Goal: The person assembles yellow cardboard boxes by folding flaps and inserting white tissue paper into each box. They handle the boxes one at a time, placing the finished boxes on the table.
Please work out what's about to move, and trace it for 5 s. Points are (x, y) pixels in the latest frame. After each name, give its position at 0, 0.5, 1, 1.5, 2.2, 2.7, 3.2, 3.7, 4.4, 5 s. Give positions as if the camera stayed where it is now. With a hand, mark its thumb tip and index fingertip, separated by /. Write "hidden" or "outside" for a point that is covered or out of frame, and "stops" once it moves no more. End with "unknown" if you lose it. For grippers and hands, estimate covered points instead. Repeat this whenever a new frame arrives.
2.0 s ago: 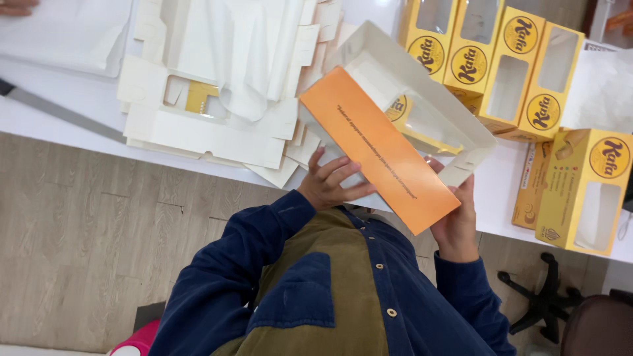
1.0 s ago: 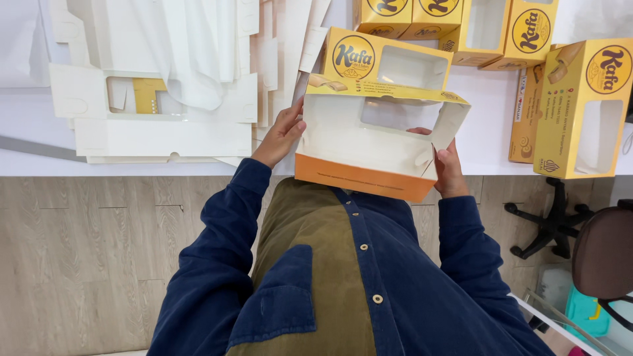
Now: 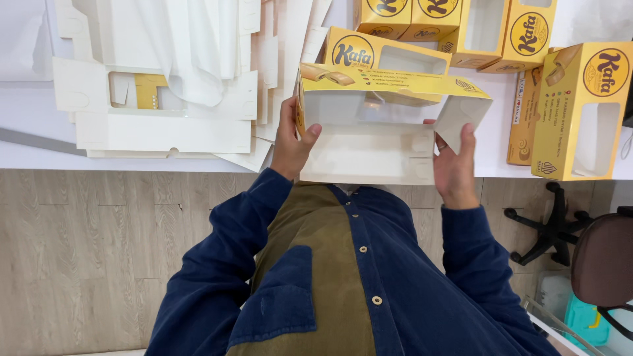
yellow Kafa window box: (381, 124) (378, 149) (374, 149) (370, 150) (372, 125) (381, 102) (406, 114) (406, 114) (406, 114) (378, 110)
white tissue paper sheet: (185, 49) (185, 49) (185, 49) (185, 49) (185, 49) (192, 44) (292, 98) (502, 130) (385, 112) (363, 125)
left hand: (320, 125)/(306, 99) (300, 188)/(302, 108) (312, 133)/(311, 132) (312, 137)/(306, 141) (302, 141)/(298, 114) (209, 98)/(208, 100) (341, 173)/(347, 170) (454, 167)/(469, 143) (345, 112)/(353, 108) (361, 148)/(350, 139)
right hand: (486, 120)/(442, 119) (419, 146)/(426, 135) (400, 151)/(401, 144) (411, 152)/(408, 143) (415, 122)/(423, 117) (415, 142)/(439, 130) (399, 213)/(436, 118) (477, 154)/(501, 123) (417, 130)/(436, 104) (357, 170)/(371, 145)

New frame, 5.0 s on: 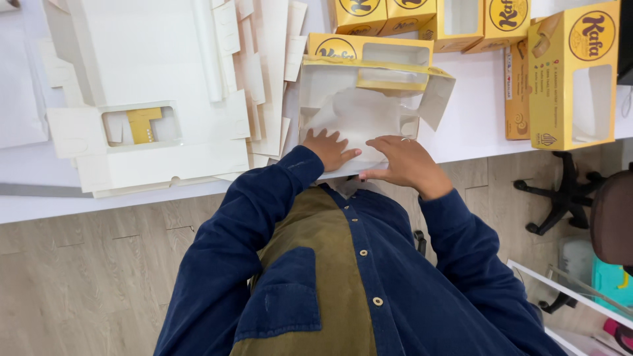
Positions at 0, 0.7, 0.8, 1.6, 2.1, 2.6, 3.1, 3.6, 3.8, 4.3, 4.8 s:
yellow Kafa window box: (368, 114) (372, 131) (372, 129) (370, 132) (363, 127) (359, 118) (371, 126) (361, 146) (354, 146) (357, 135) (391, 155)
white tissue paper sheet: (356, 129) (357, 146) (356, 148) (354, 152) (349, 150) (345, 145) (353, 150) (365, 143) (370, 141) (380, 136) (422, 160)
left hand: (359, 150)/(346, 141) (338, 185)/(339, 169) (339, 187)/(333, 178) (322, 174)/(321, 165) (326, 174)/(332, 160) (326, 161)/(320, 152) (305, 131)/(308, 80) (297, 157)/(298, 122) (296, 165)/(299, 131) (322, 155)/(298, 130) (351, 174)/(327, 143)
right hand: (357, 173)/(368, 145) (358, 185)/(350, 148) (349, 190)/(350, 140) (358, 192)/(370, 146) (368, 183)/(364, 152) (386, 179)/(382, 166) (437, 146)/(457, 98) (414, 167)/(431, 132) (410, 177)/(418, 149) (411, 150)/(421, 136) (441, 179)/(441, 148)

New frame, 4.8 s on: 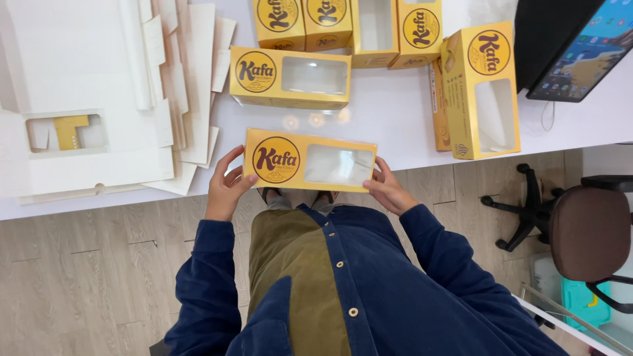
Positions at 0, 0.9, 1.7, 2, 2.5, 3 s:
yellow Kafa window box: (311, 161) (407, 129) (399, 119) stops
yellow Kafa window box: (290, 78) (289, 75) (318, 128) (282, 125) (228, 120) (277, 118)
white tissue paper sheet: (336, 166) (424, 151) (407, 140) (407, 140) (407, 140) hidden
curled white tissue paper sheet: (136, 53) (136, 53) (144, 37) (114, 39) (292, 91) (329, 78)
left hand: (259, 178)/(240, 148) (273, 123)/(272, 92) (164, 98)/(141, 89) (109, 87)/(115, 91) (206, 141)/(218, 141) (272, 161)/(273, 114)
right hand: (360, 185)/(365, 156) (422, 177)/(415, 180) (347, 153)/(367, 147) (270, 157)/(283, 169) (262, 119)/(270, 101) (372, 123)/(384, 142)

